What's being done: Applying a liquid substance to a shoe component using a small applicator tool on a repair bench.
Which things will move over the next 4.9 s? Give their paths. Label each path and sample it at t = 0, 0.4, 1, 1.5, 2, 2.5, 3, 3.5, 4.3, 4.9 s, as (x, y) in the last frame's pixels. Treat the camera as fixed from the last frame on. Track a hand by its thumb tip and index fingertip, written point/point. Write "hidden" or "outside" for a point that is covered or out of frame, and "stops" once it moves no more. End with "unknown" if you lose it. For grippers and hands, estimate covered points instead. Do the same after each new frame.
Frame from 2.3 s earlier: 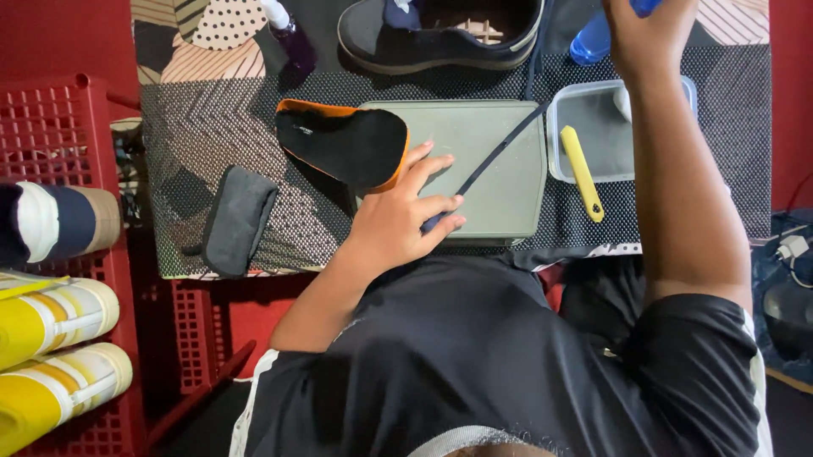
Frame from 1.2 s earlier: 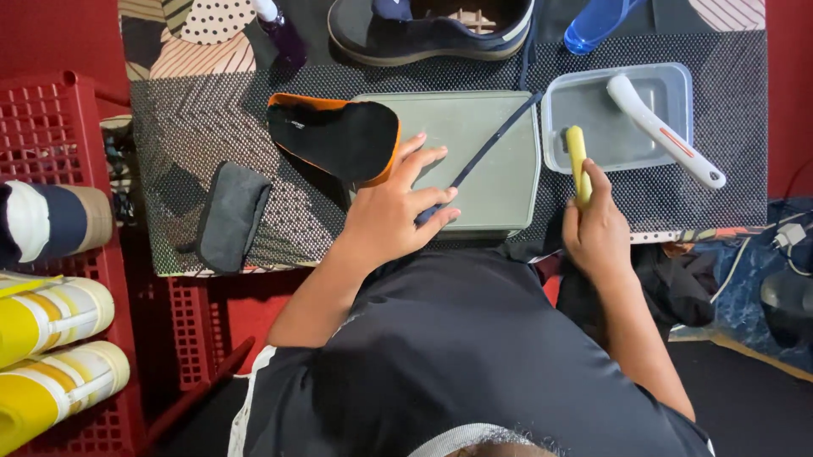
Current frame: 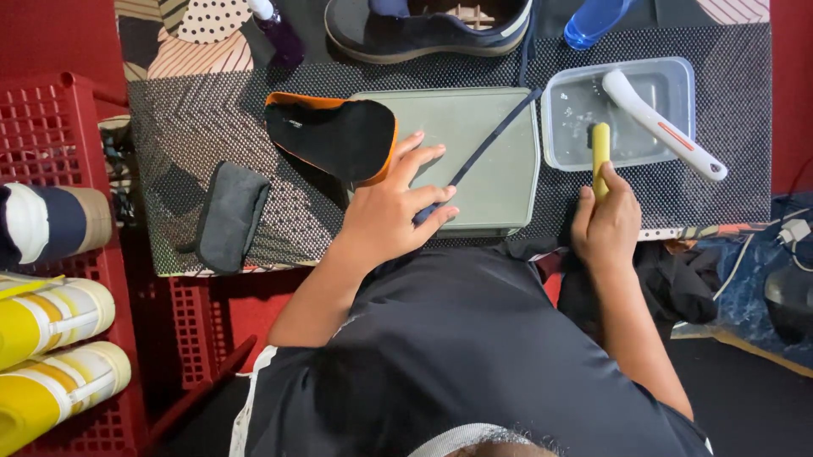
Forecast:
small yellow brush: (601, 169) (631, 168) (607, 170) (529, 173) (498, 167) (492, 171) (529, 128) (477, 184) (538, 123) (522, 138)
navy shoelace: (500, 128) (501, 129) (500, 129) (498, 130) (492, 127) (494, 130) (488, 137) (492, 128) (495, 129) (488, 140)
right hand: (587, 191)/(606, 170) (603, 192)/(628, 170) (598, 191)/(617, 174) (529, 200)/(537, 173) (525, 198)/(517, 173) (517, 194)/(499, 167) (543, 177)/(533, 145) (516, 199)/(499, 183) (545, 191)/(536, 152) (536, 177)/(529, 154)

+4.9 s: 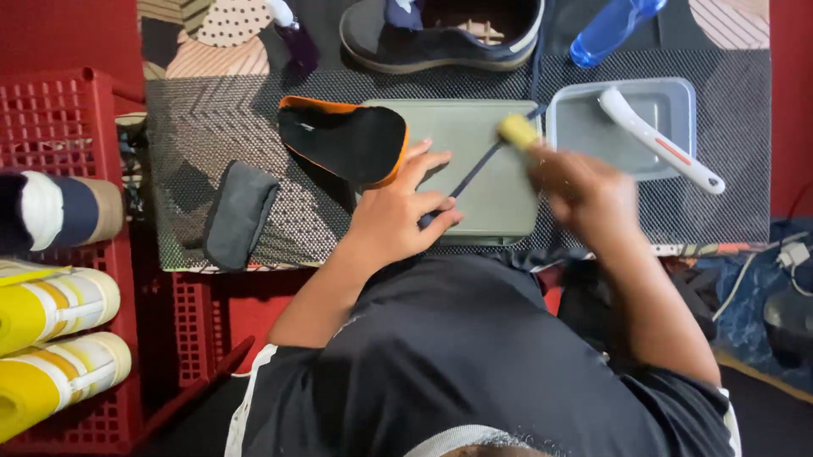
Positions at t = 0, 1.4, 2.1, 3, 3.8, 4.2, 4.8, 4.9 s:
small yellow brush: (531, 145) (549, 132) (519, 159) (539, 137) (537, 153) (510, 177) (501, 173) (517, 157)
navy shoelace: (497, 147) (503, 141) (509, 126) (498, 146) (496, 152) (507, 139) (506, 132) (513, 125)
left hand: (459, 211)/(448, 204) (455, 211)/(438, 209) (459, 210)/(454, 199) (458, 212)/(436, 211) (459, 224)/(437, 214) (455, 208)/(429, 215) (468, 224)/(462, 189) (467, 222)/(464, 192)
right hand: (541, 185)/(536, 162) (549, 176)/(543, 156) (528, 188)/(518, 169) (548, 169)/(541, 152) (542, 176)/(536, 158) (532, 193)/(526, 180) (511, 195)/(504, 180) (531, 181)/(523, 166)

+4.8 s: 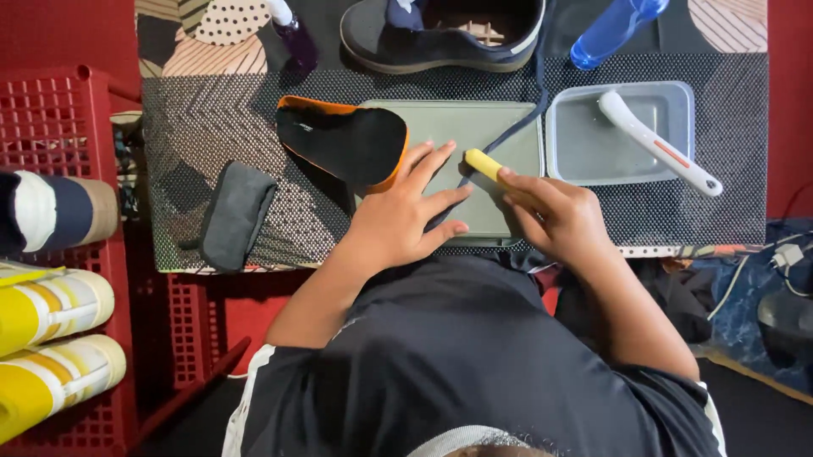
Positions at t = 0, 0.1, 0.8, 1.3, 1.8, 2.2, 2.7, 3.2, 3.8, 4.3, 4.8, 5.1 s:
small yellow brush: (502, 176) (518, 161) (508, 172) (532, 148) (548, 135) (532, 160) (501, 184) (538, 133) (521, 155) (540, 123) (547, 126) (520, 161)
navy shoelace: (507, 136) (514, 129) (506, 134) (494, 152) (501, 143) (492, 161) (508, 137) (500, 138) (487, 159) (496, 137) (503, 139) (518, 123)
left hand: (468, 228)/(462, 193) (468, 227)/(464, 196) (460, 229)/(458, 206) (461, 222)/(458, 201) (458, 224)/(452, 208) (458, 224)/(450, 212) (459, 223)/(452, 212) (457, 224)/(450, 212) (457, 223)/(449, 213) (457, 225)/(449, 214) (466, 220)/(462, 195) (462, 218)/(457, 199)
right hand: (511, 199)/(504, 183) (531, 185)/(523, 170) (532, 194)/(522, 181) (548, 175)/(541, 151) (556, 179)/(541, 165) (549, 189)/(533, 180) (529, 201)/(517, 195) (542, 175)/(537, 168) (539, 185)/(527, 171) (543, 166)/(543, 148) (539, 155)/(539, 135) (534, 182)/(526, 164)

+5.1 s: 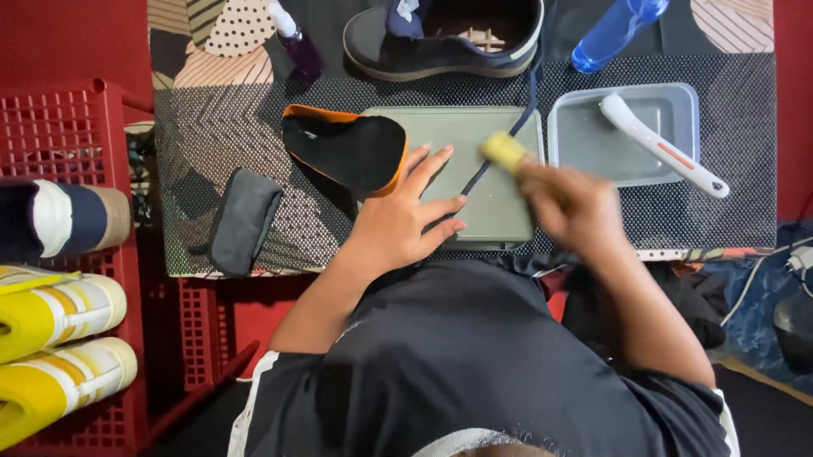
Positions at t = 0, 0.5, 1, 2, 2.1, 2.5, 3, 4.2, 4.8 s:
small yellow brush: (521, 164) (535, 150) (498, 187) (496, 196) (487, 198) (508, 168) (504, 177) (602, 173) (605, 176)
navy shoelace: (518, 127) (498, 150) (507, 140) (506, 147) (504, 141) (514, 129) (506, 137) (512, 146) (514, 149)
left hand: (463, 221)/(458, 202) (455, 213)/(456, 203) (458, 215)/(454, 206) (460, 224)/(445, 208) (461, 223)/(447, 206) (460, 224)/(439, 218) (460, 225)/(433, 223) (460, 217)/(455, 200) (442, 210)/(452, 205)
right hand: (535, 185)/(527, 167) (539, 185)/(536, 167) (524, 204)/(511, 195) (512, 208)/(507, 196) (507, 221)/(498, 206) (528, 191)/(518, 181) (527, 194)/(518, 187) (603, 195)/(611, 170) (595, 198)/(610, 172)

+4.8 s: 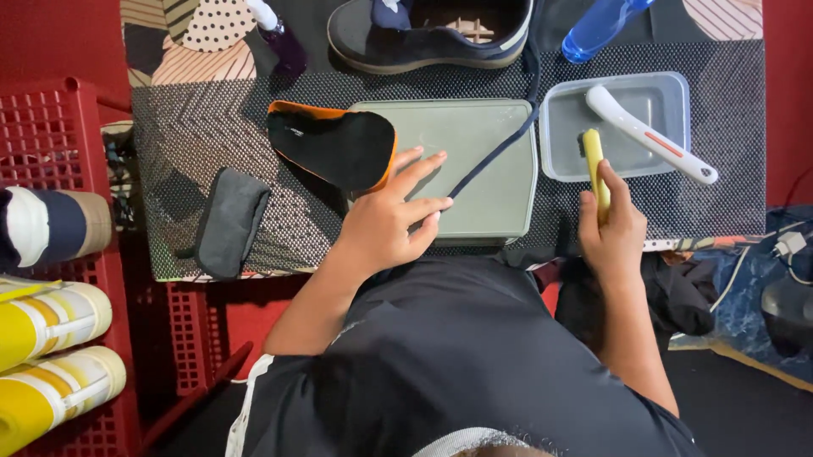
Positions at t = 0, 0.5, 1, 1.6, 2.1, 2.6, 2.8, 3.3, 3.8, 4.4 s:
small yellow brush: (597, 173) (573, 171) (573, 171) (573, 171) (573, 171) (573, 171) (573, 171) (589, 176) (610, 171) (585, 181)
blue spray bottle: (603, 24) (603, 24) (597, 12) (615, 202) (637, 43) (605, 22) (593, 14) stops
right hand: (587, 193)/(601, 166) (638, 154)/(643, 142) outside (577, 179)/(575, 166) outside unknown

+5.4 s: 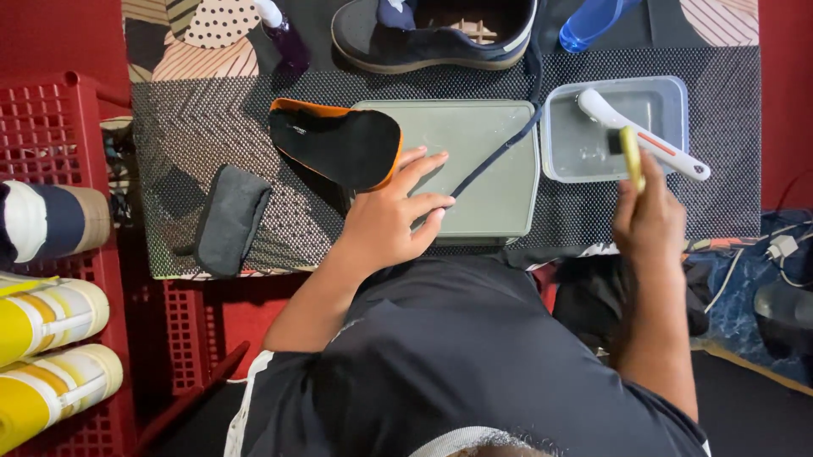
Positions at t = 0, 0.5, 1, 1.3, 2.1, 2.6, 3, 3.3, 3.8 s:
small yellow brush: (634, 164) (691, 160) (706, 176) (586, 170) (489, 206) (529, 146) (496, 180) (494, 191) (518, 151)
white brush with orange stripe: (644, 137) (639, 138) (660, 148) stops
navy shoelace: (506, 146) (506, 146) (507, 146) (506, 144) (505, 146) (493, 148) (503, 140) (504, 141) (481, 151)
left hand: (438, 207)/(449, 204) (437, 207)/(449, 205) (439, 207)/(450, 204) (439, 208)/(446, 202) (438, 208)/(444, 204) (434, 212)/(439, 210) (435, 217)/(436, 215) stops
right hand: (627, 184)/(643, 153) (678, 167)/(693, 177) (677, 185)/(711, 186) (585, 189)/(598, 161) (501, 228)/(493, 204) (533, 195)/(519, 156) (512, 206)/(492, 179) (524, 208)/(500, 181) (529, 203)/(514, 170)

